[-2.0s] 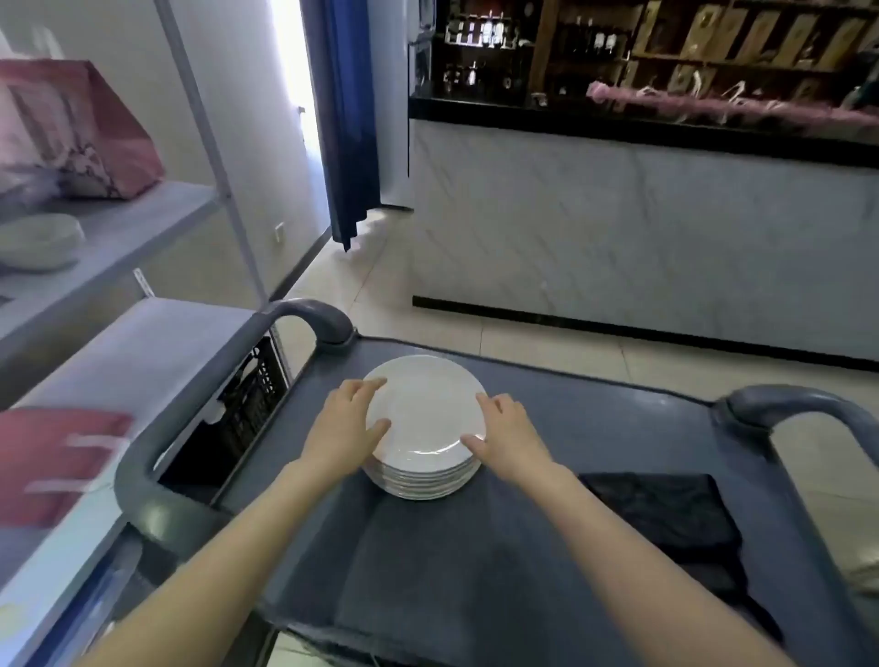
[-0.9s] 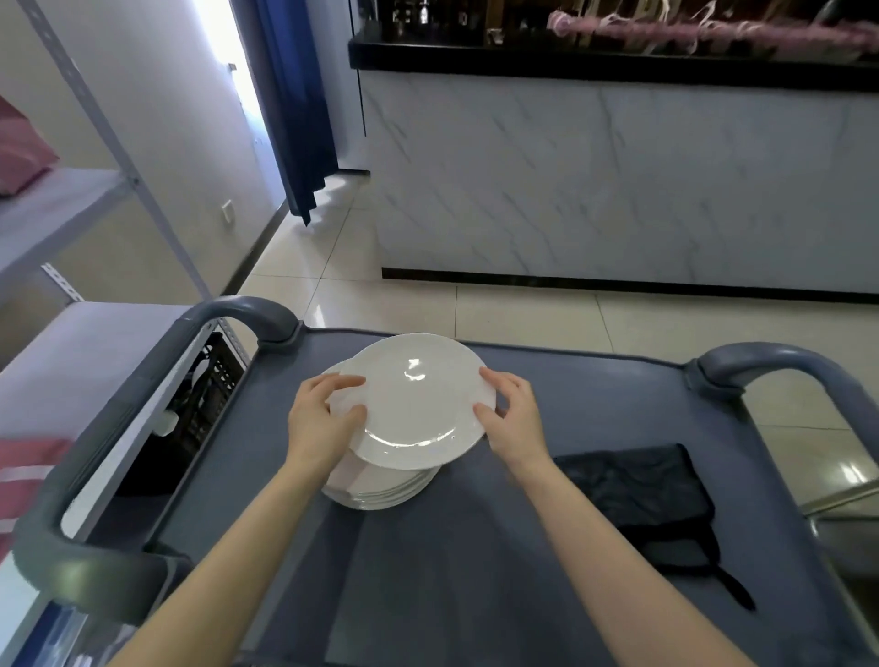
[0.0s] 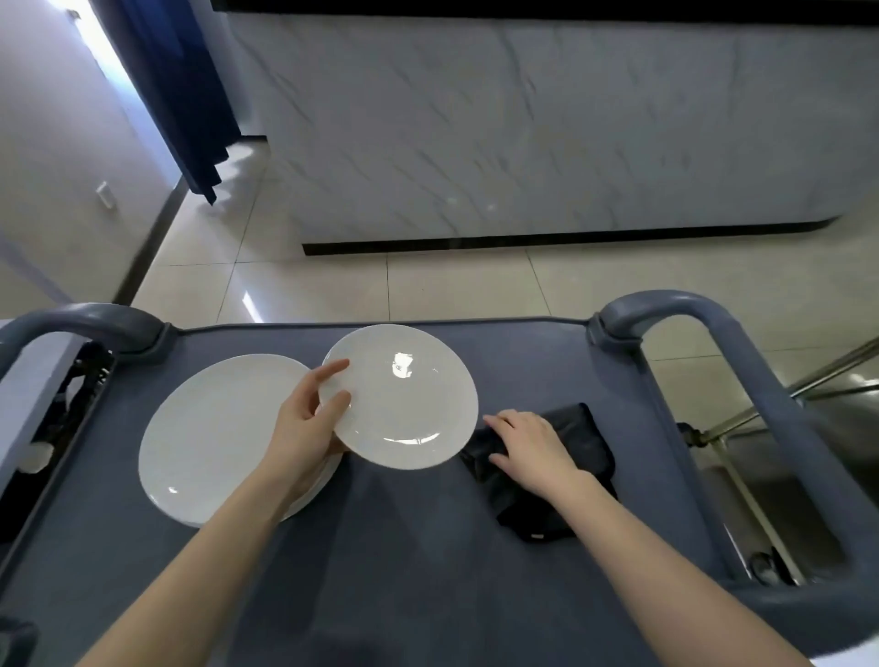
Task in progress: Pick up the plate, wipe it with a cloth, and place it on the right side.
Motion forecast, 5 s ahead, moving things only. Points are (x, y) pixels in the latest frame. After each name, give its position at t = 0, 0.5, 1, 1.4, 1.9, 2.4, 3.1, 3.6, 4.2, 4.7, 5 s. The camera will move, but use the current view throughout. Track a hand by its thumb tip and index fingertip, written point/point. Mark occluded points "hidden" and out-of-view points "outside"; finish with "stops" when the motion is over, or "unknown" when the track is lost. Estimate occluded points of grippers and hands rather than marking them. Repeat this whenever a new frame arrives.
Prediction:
white round plate: (400, 396) (408, 391) (415, 396) (399, 400) (376, 403) (427, 442) (420, 461) (390, 462) (382, 439) (423, 460) (403, 445)
dark gray cloth: (541, 470) (514, 448) (439, 420) (417, 408) (404, 440) (440, 387) (443, 420) (432, 489) (413, 476) (439, 424) (434, 472)
left hand: (344, 392)/(350, 363) (352, 382)/(357, 352) (353, 377)/(365, 349) (342, 377)/(353, 348) (314, 381)/(314, 345) (364, 402)/(370, 363) (371, 423)/(377, 377) (335, 424)/(337, 382) (323, 406)/(320, 362) (359, 419)/(365, 372) (344, 412)/(345, 362)
right hand: (489, 450)/(487, 413) (522, 411)/(506, 403) (398, 413)/(392, 373) (372, 432)/(360, 378) (393, 506)/(363, 460) (392, 422)/(383, 370) (403, 435)/(400, 382) (412, 526)/(394, 470) (393, 521)/(365, 474) (398, 444)/(382, 389) (410, 516)/(381, 470)

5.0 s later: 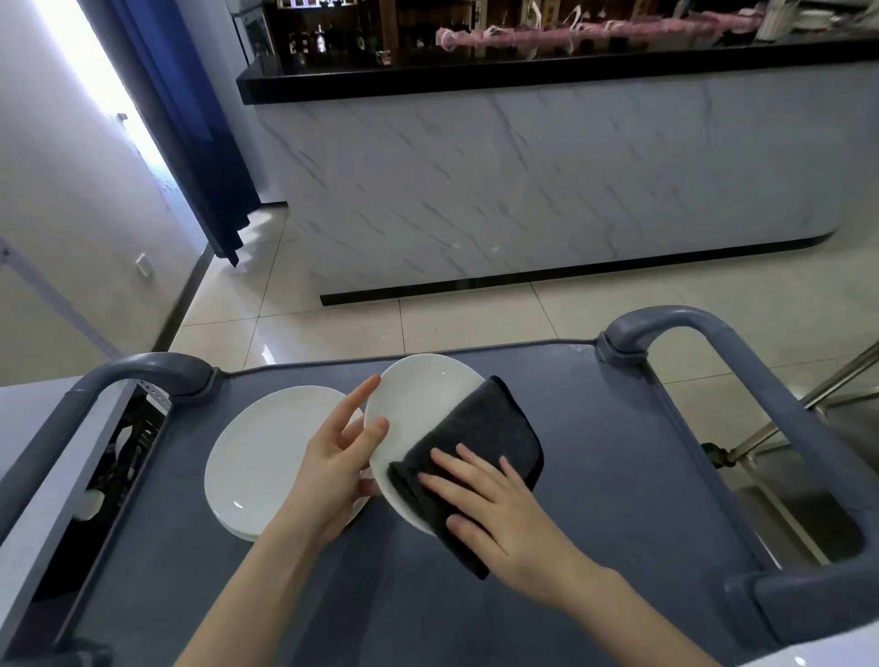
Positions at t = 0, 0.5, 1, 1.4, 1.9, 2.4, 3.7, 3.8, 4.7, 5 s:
white round plate: (439, 446) (445, 459) (447, 432) (462, 487) (445, 425) (437, 478) (445, 485) (444, 464) (448, 442) (455, 474)
dark gray cloth: (470, 463) (495, 447) (513, 457) (499, 432) (507, 470) (502, 448) (515, 475) (510, 489) (515, 461) (517, 439)
left hand: (388, 419)/(386, 378) (393, 446)/(382, 388) (384, 426)/(389, 374) (404, 444)/(433, 402) (383, 409)/(383, 362) (401, 419)/(400, 387) (384, 447)/(401, 409) (379, 444)/(386, 404) (391, 445)/(387, 400) (402, 439)/(428, 403)
right hand: (451, 509)/(422, 470) (479, 433)/(505, 378) (498, 441)/(513, 398) (476, 424)/(480, 367) (493, 440)/(495, 431) (480, 427)/(485, 409) (503, 446)/(509, 431) (502, 457)/(504, 451) (512, 427)/(513, 420) (488, 430)/(490, 407)

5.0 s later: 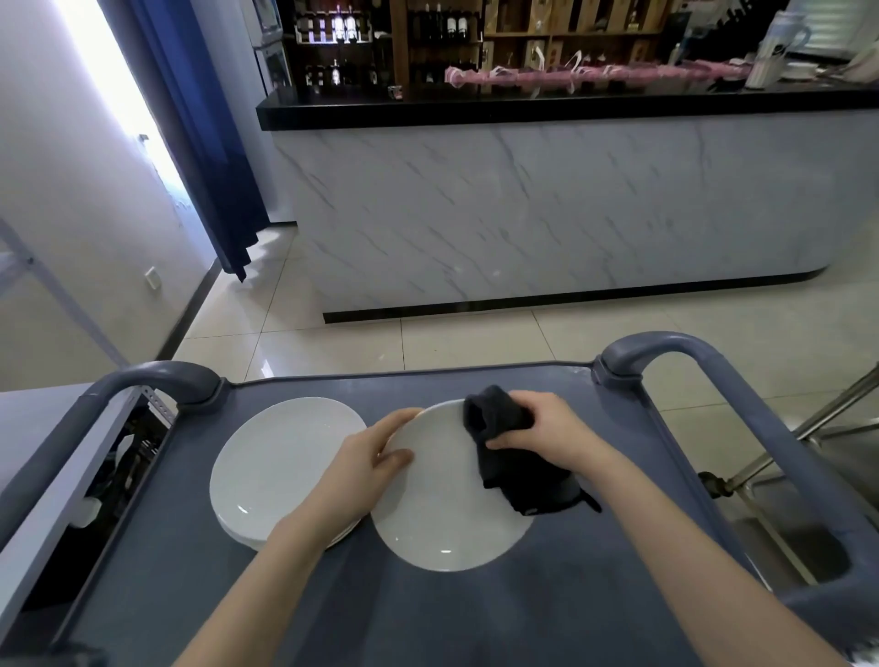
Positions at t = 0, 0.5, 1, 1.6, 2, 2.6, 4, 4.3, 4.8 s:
white round plate: (455, 484) (443, 464) (462, 494) (457, 456) (456, 484) (430, 444) (427, 466) (423, 444) (435, 477)
dark gray cloth: (515, 452) (507, 480) (516, 452) (524, 478) (491, 438) (505, 465) (494, 442) (493, 481) (496, 436)
left hand: (405, 449)/(431, 414) (389, 447)/(394, 414) (418, 448)/(443, 418) (407, 461)/(410, 419) (403, 445)/(428, 415) (369, 427)/(377, 389) (366, 427)/(383, 394) (353, 426)/(358, 389) (381, 423)/(400, 393)
right hand: (487, 443)/(490, 421) (499, 458)/(502, 447) (490, 441)/(493, 419) (514, 450)/(520, 442) (463, 427)/(464, 405) (490, 438)/(489, 422) (477, 417)/(475, 401) (480, 455)/(479, 443) (475, 416)/(474, 398)

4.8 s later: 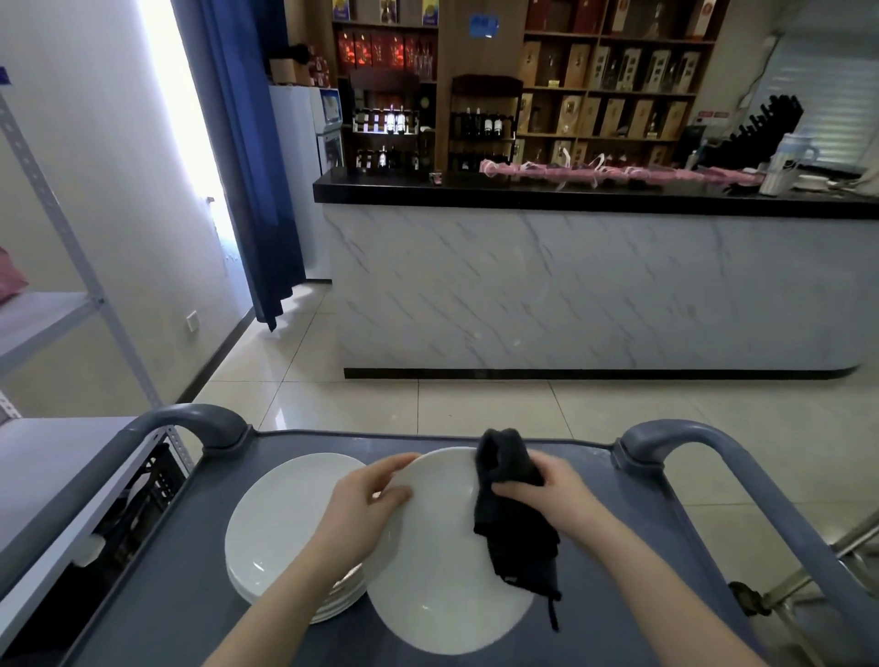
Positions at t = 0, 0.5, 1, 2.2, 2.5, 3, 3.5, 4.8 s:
white round plate: (452, 550) (453, 541) (456, 534) (447, 508) (464, 539) (465, 555) (472, 538) (516, 529)
dark gray cloth: (515, 513) (525, 542) (525, 533) (520, 554) (512, 550) (509, 599) (489, 571) (527, 577)
left hand: (403, 488)/(425, 459) (395, 500)/(418, 467) (402, 534)/(409, 515) (377, 491)/(391, 497) (416, 474)/(434, 486) (437, 544)/(437, 510) (445, 530)/(450, 477) (485, 512)/(488, 460)
right hand: (495, 491)/(495, 471) (506, 523)/(507, 498) (513, 499)/(519, 483) (508, 526)/(512, 506) (518, 551)/(508, 513) (518, 604)/(495, 562) (477, 588)/(480, 520) (511, 607)/(511, 540)

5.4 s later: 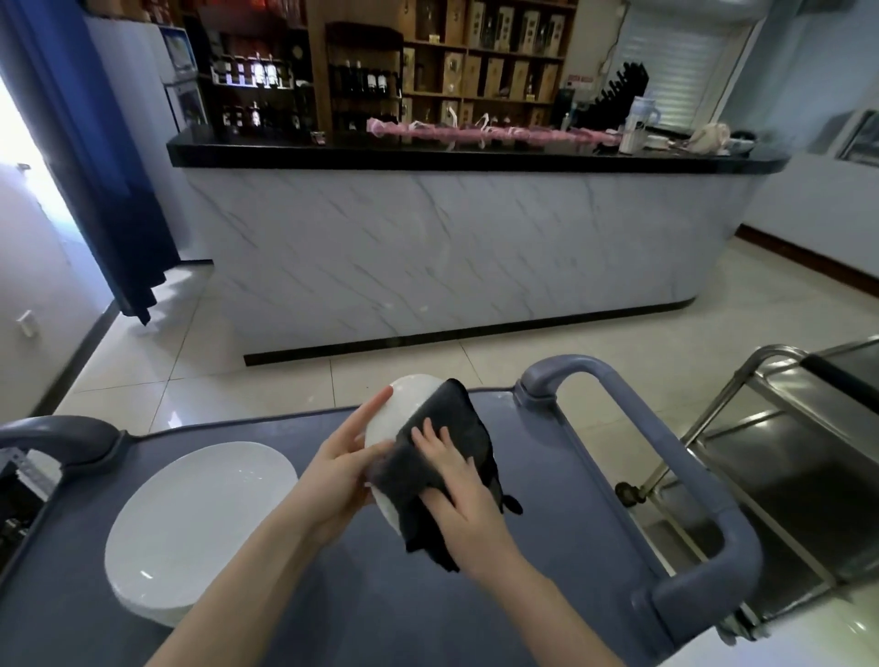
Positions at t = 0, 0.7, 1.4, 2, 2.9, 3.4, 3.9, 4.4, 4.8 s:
white round plate: (426, 462) (399, 466) (389, 462) (403, 451) (439, 452) (414, 514) (439, 497) (512, 478) (515, 485)
dark gray cloth: (438, 468) (454, 491) (442, 490) (441, 472) (451, 531) (489, 503) (581, 565) (619, 529) (582, 496)
left hand: (398, 444)/(396, 391) (368, 457)/(356, 400) (345, 452)/(339, 406) (373, 446)/(363, 413) (391, 444)/(388, 413) (387, 470)/(402, 437) (395, 488)/(395, 475) (480, 486)/(458, 472) (458, 493)/(448, 482)
right hand: (421, 480)/(409, 425) (456, 469)/(462, 424) (448, 472)/(446, 432) (450, 507)/(445, 443) (467, 505)/(469, 498) (480, 477)/(486, 463) (582, 520)/(584, 524) (609, 488)/(616, 497) (567, 466)/(577, 475)

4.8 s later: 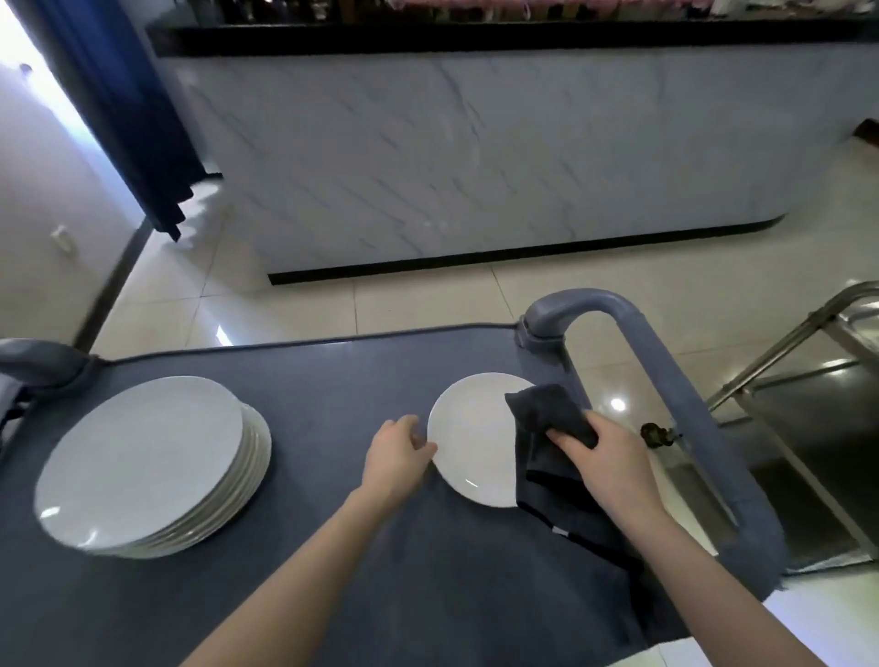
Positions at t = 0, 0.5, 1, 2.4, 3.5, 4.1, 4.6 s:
dark gray cloth: (563, 468) (312, 476) (244, 509) (385, 367) (351, 376) (419, 373) (329, 403)
white round plate: (140, 462) (170, 451) (169, 449) (409, 403) (370, 395) (358, 391) (376, 420)
left hand: (428, 444)/(421, 430) (89, 470)/(66, 440) (90, 480)/(58, 453) (327, 374)/(326, 337) (287, 369)/(298, 326) (269, 367)/(278, 320) (281, 375)/(307, 343)
right hand: (551, 430)/(561, 442) (287, 428)/(297, 435) (226, 453)/(233, 466) (384, 398)/(351, 348) (345, 421)/(321, 360) (440, 419)/(405, 355) (334, 436)/(286, 384)

